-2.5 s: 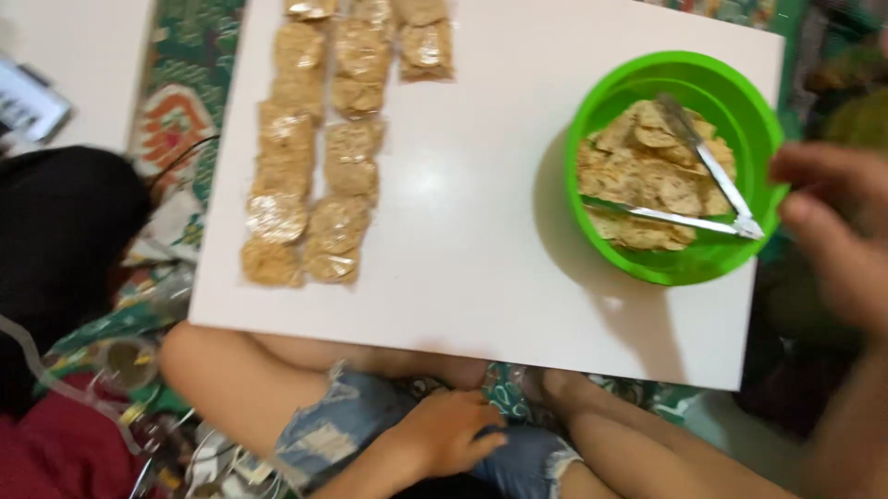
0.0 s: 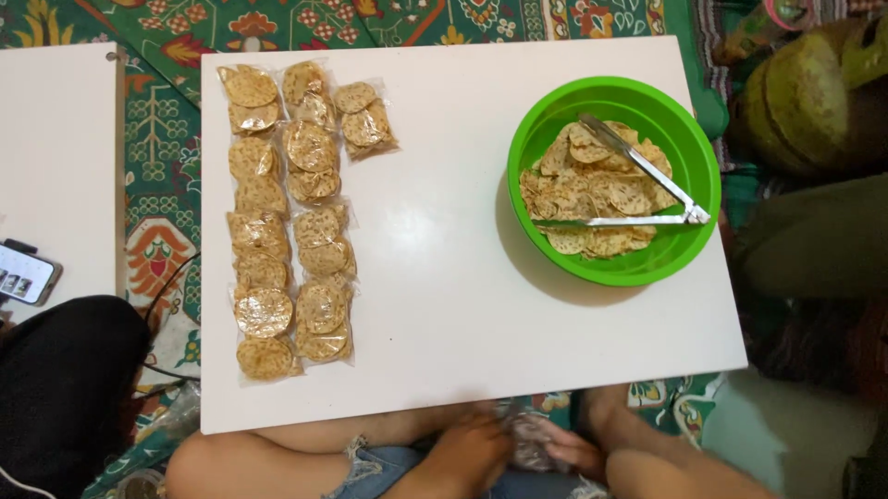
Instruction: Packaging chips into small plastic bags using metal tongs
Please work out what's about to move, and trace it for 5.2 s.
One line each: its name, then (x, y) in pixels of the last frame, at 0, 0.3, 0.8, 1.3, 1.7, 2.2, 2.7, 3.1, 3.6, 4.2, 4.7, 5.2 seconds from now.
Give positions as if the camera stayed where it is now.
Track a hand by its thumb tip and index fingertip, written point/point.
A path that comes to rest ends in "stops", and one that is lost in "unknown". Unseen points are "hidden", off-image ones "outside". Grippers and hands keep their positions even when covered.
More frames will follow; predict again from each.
small clear plastic bag: hidden hidden hidden (560, 408) (440, 496) (442, 495) (477, 354) (492, 318) (448, 280) (481, 287) (473, 285) (446, 262)
bundle of clear plastic bags: (530, 437) (465, 432) (448, 436) (452, 432) (458, 454) (478, 435) stops
left hand: (504, 454)/(510, 449) (427, 466)/(423, 460) (411, 459)/(405, 460) (416, 465)/(424, 461) outside (401, 479)/(399, 475) (456, 297)/(433, 325) (459, 299)/(424, 293) (428, 304)/(405, 317) (471, 334)/(453, 328) (456, 335)/(451, 338) (438, 319)/(434, 316)

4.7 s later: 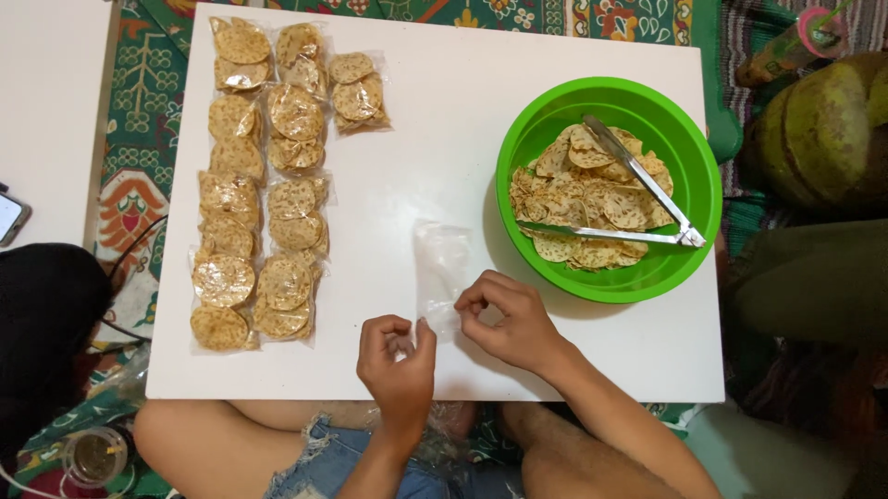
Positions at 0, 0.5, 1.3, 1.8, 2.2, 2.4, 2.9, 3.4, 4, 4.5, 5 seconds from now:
small clear plastic bag: (443, 274) (417, 247) (420, 244) (393, 260) (412, 282) (420, 259) (446, 257) (433, 251) (451, 315) (451, 300) (453, 295)
left hand: (419, 325)/(412, 327) (400, 305)/(396, 302) (449, 305)/(417, 302) (429, 292)/(400, 275) (434, 319)/(392, 283) (415, 291)/(386, 292) (439, 284)/(442, 286) (419, 285)/(390, 294) (262, 361)/(256, 345) unknown
right hand: (465, 312)/(458, 311) (440, 304)/(442, 297) (465, 276)/(464, 259) (464, 284)/(458, 277) (447, 301)/(466, 276) (457, 274)/(467, 277) (471, 277)/(466, 260) (455, 274)/(473, 283) (480, 301)/(471, 290) (482, 295)/(473, 284) (484, 293)/(471, 282)

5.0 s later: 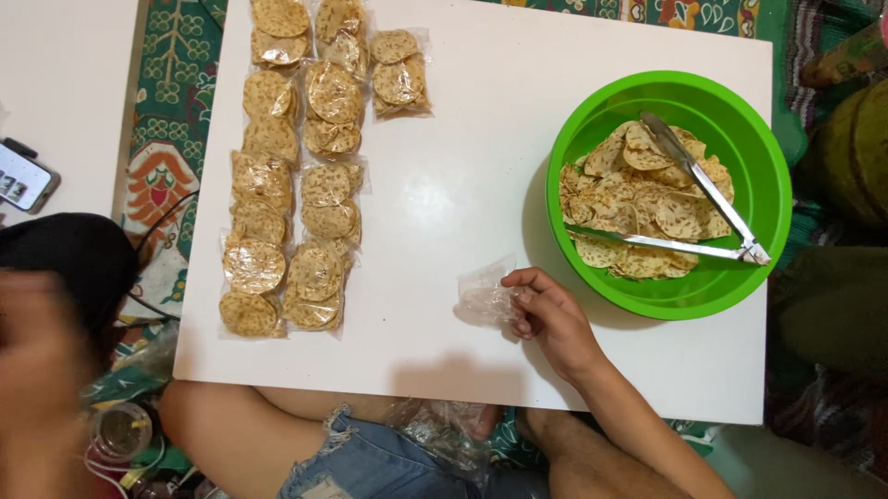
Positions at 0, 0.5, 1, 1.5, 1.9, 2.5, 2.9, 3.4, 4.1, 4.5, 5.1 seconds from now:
metal tongs: (703, 184) (703, 184) (703, 184) (703, 184) (703, 184) (703, 184) (703, 184) (700, 192) (697, 202) (715, 287) (678, 267)
small clear plastic bag: (487, 295) (501, 289) (488, 263) (472, 281) (481, 283) (462, 301) (431, 297) (435, 281) (446, 209) (437, 222) (437, 224)
left hand: (93, 276)/(88, 275) (495, 302)/(480, 287) (474, 296)/(469, 304) (471, 308)/(439, 290) (460, 297)/(441, 290) (462, 317)/(412, 262) (423, 297)/(448, 257) (420, 306)/(454, 241) (426, 207)/(456, 168) (424, 216)/(451, 186) (409, 208)/(442, 183)
right hand: (521, 296)/(506, 283) (511, 297)/(515, 268) (508, 283)/(518, 291) (503, 286)/(503, 278) (492, 297)/(506, 275) (483, 307)/(506, 315) (489, 375)/(478, 324) (644, 274)/(731, 176) (688, 221)/(692, 181) (713, 298)/(726, 284) (668, 275)/(679, 266)

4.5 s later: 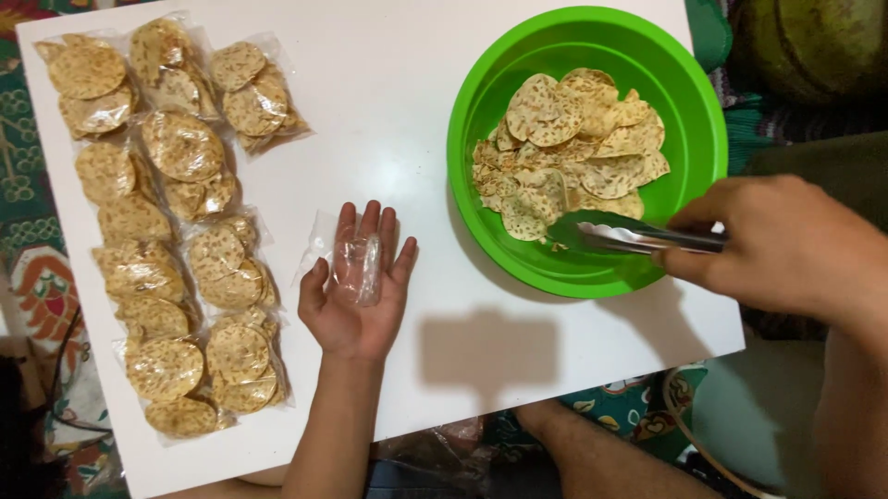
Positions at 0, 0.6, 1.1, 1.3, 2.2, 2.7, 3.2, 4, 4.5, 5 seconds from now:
metal tongs: (666, 238) (624, 222) (506, 360) (475, 335) (473, 325) (461, 327) (459, 327) (451, 364) (423, 410) (450, 349)
small clear plastic bag: (344, 261) (343, 263) (324, 265) (332, 266) (358, 266) (383, 275) (388, 273) (326, 261) (332, 263) (341, 266)
round speckled chip: hidden (518, 200) (407, 325) (389, 288) (397, 272) (383, 271) (386, 262) (324, 257) (329, 259) (338, 261)
left hand: (322, 263)/(349, 212) (301, 261)/(338, 213) (286, 261)/(320, 211) (297, 262)/(331, 211) (383, 265)/(341, 210) (363, 290)/(367, 207) (382, 254)/(382, 213) (317, 245)/(293, 202) (322, 257)/(297, 208) (341, 255)/(312, 211)
right hand: (664, 259)/(675, 234) (613, 240)/(624, 223) (523, 376)/(522, 366) (481, 357)/(481, 348) (475, 344)/(476, 334) (462, 348)/(465, 339) (460, 346)/(461, 334) (449, 385)/(444, 365) (435, 431)/(429, 397) (445, 370)/(453, 353)

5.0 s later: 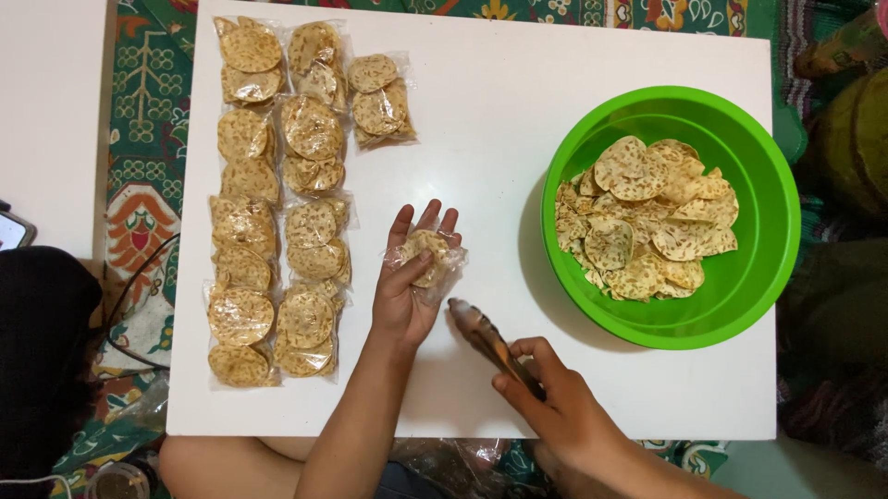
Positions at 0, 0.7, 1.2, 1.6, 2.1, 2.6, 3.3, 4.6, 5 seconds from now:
metal tongs: (506, 363) (518, 369) (506, 355) (504, 338) (516, 358) (601, 370) (711, 277) (704, 258) (703, 265)
small clear plastic bag: (426, 263) (445, 268) (445, 264) (465, 254) (431, 246) (424, 246) (446, 260) (481, 200) (458, 206)
round speckled chip: (425, 258) (442, 263) (444, 260) (462, 246) (420, 239) (417, 241) (440, 255) (475, 194) (450, 201)
left hand: (431, 253)/(412, 210) (448, 262)/(429, 214) (450, 257)/(433, 217) (487, 284)/(466, 225) (455, 259)/(447, 220) (436, 267)/(421, 214) (395, 248)/(440, 223) (451, 178)/(474, 152) (429, 188)/(438, 159)
right hand: (499, 382)/(507, 368) (504, 363)/(503, 374) (494, 350)/(490, 357) (497, 334)/(489, 341) (502, 351)/(502, 365) (568, 379)/(549, 342) (641, 288)/(656, 216) (664, 261)/(668, 231) (657, 273)/(657, 236)

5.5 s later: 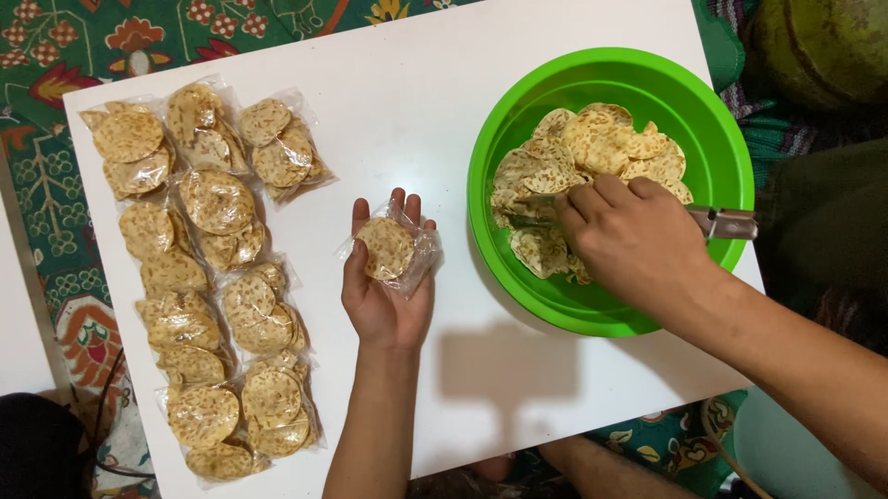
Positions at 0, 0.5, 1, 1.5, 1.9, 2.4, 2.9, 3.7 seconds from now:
metal tongs: (624, 218) (612, 237) (550, 281) (544, 284) (542, 278) (525, 287) (548, 280) (666, 215)
small clear plastic bag: (393, 249) (391, 249) (406, 255) (402, 255) (403, 252) (421, 255) (404, 249) (344, 245)
round speckled chip: (384, 248) (385, 246) (396, 250) (391, 251) (394, 247) (412, 251) (395, 240) (336, 242)
broken speckled chip: (538, 251) (532, 247) (443, 262) (437, 263) (437, 258) (435, 255) (422, 254) hidden
left hand: (362, 244)/(361, 207) (363, 237)/(356, 203) (388, 244)/(382, 201) (381, 244)/(363, 208) (416, 249)/(368, 207) (450, 278)/(391, 209) (389, 241)/(380, 204) (289, 253)/(295, 213)
right hand: (585, 222)/(569, 204) (585, 250)/(582, 227) (532, 298)/(525, 275) (524, 296)/(522, 278) (523, 289)/(516, 268) (502, 299)/(497, 278) (505, 304)/(498, 260) (586, 242)/(588, 196)

